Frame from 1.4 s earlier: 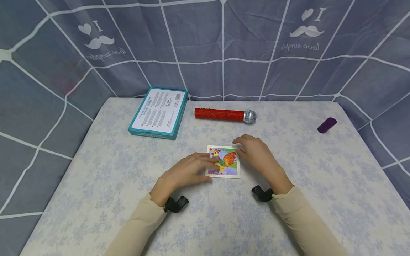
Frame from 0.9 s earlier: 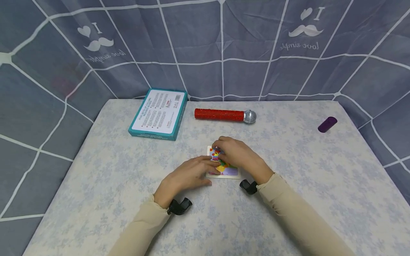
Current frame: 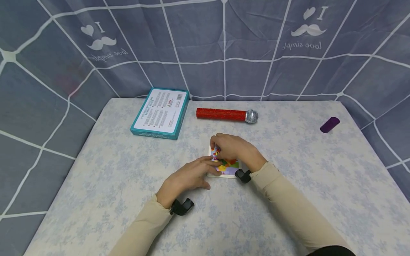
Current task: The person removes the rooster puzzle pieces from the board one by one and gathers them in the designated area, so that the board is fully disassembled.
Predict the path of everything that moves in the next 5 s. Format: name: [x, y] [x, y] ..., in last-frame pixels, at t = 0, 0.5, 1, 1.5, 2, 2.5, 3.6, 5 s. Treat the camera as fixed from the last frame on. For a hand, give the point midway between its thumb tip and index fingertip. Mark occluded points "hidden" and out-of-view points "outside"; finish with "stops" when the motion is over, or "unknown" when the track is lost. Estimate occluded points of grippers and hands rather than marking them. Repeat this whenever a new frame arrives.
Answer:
rooster head and sun puzzle piece: [216, 152] [215, 152] [215, 152] [216, 152] [216, 152] [216, 152] [217, 151] [250, 149]
right hand: [213, 154] [214, 155] [216, 154] [215, 154] [216, 155] [216, 154] [216, 154] [246, 146]

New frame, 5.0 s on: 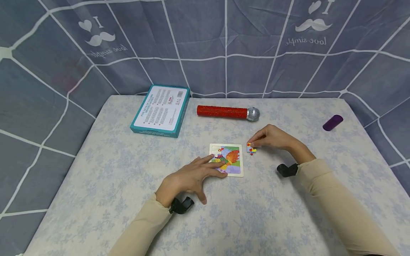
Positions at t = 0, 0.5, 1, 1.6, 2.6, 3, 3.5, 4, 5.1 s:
blue sky puzzle piece: [226, 151] [226, 151] [226, 151] [226, 151] [225, 149] [226, 149] [235, 148] [263, 150] [264, 150]
right hand: [248, 145] [250, 146] [250, 144] [225, 146] [220, 152] [221, 147] [234, 143] [261, 144] [263, 146]

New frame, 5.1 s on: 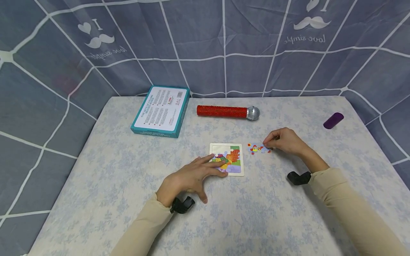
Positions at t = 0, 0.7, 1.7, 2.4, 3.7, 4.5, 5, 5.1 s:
green and red tail corner puzzle piece: [235, 151] [235, 151] [235, 151] [235, 150] [278, 148] stops
right hand: [263, 145] [242, 146] [233, 154] [231, 149] [273, 141] [276, 143] [266, 138] [256, 139]

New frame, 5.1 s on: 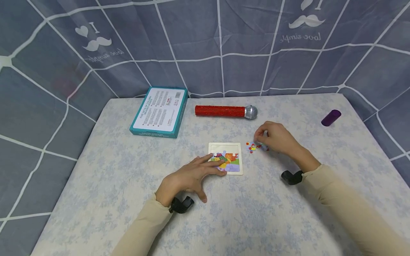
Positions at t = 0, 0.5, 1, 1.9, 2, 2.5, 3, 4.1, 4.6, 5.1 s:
lavender and yellow breast puzzle piece: [217, 157] [217, 157] [216, 157] [216, 157] [216, 157] [228, 156] [253, 158] stops
right hand: [254, 138] [217, 156] [218, 156] [217, 155] [217, 156] [231, 153] [254, 157] [253, 157] [249, 149] [228, 155]

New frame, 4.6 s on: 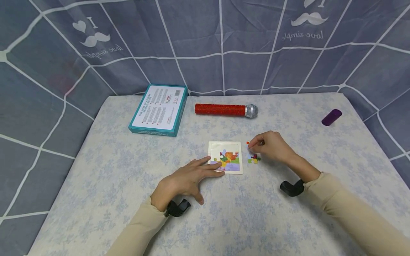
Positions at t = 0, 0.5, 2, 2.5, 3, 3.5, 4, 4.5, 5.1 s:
green and yellow wing puzzle piece: [226, 157] [226, 157] [229, 154] [260, 157] [267, 159] stops
right hand: [249, 149] [228, 154] [230, 151] [262, 153] [268, 155] [268, 156] [269, 156] [267, 153] [239, 150]

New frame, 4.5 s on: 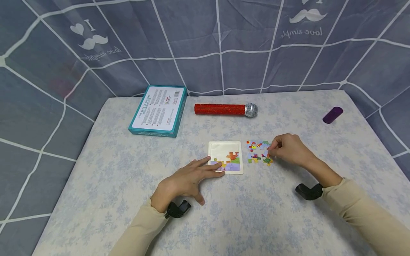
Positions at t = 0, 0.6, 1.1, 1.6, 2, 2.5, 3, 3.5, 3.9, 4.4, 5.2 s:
orange feather and grass puzzle piece: [234, 156] [234, 156] [234, 156] [233, 156] [234, 157] [234, 156] [233, 155] [237, 155] [259, 156] [282, 159] [281, 157]
right hand: [267, 153] [239, 150] [234, 155] [235, 156] [235, 155] [232, 159] [234, 155] [240, 151] [261, 153] [284, 156] [282, 156]

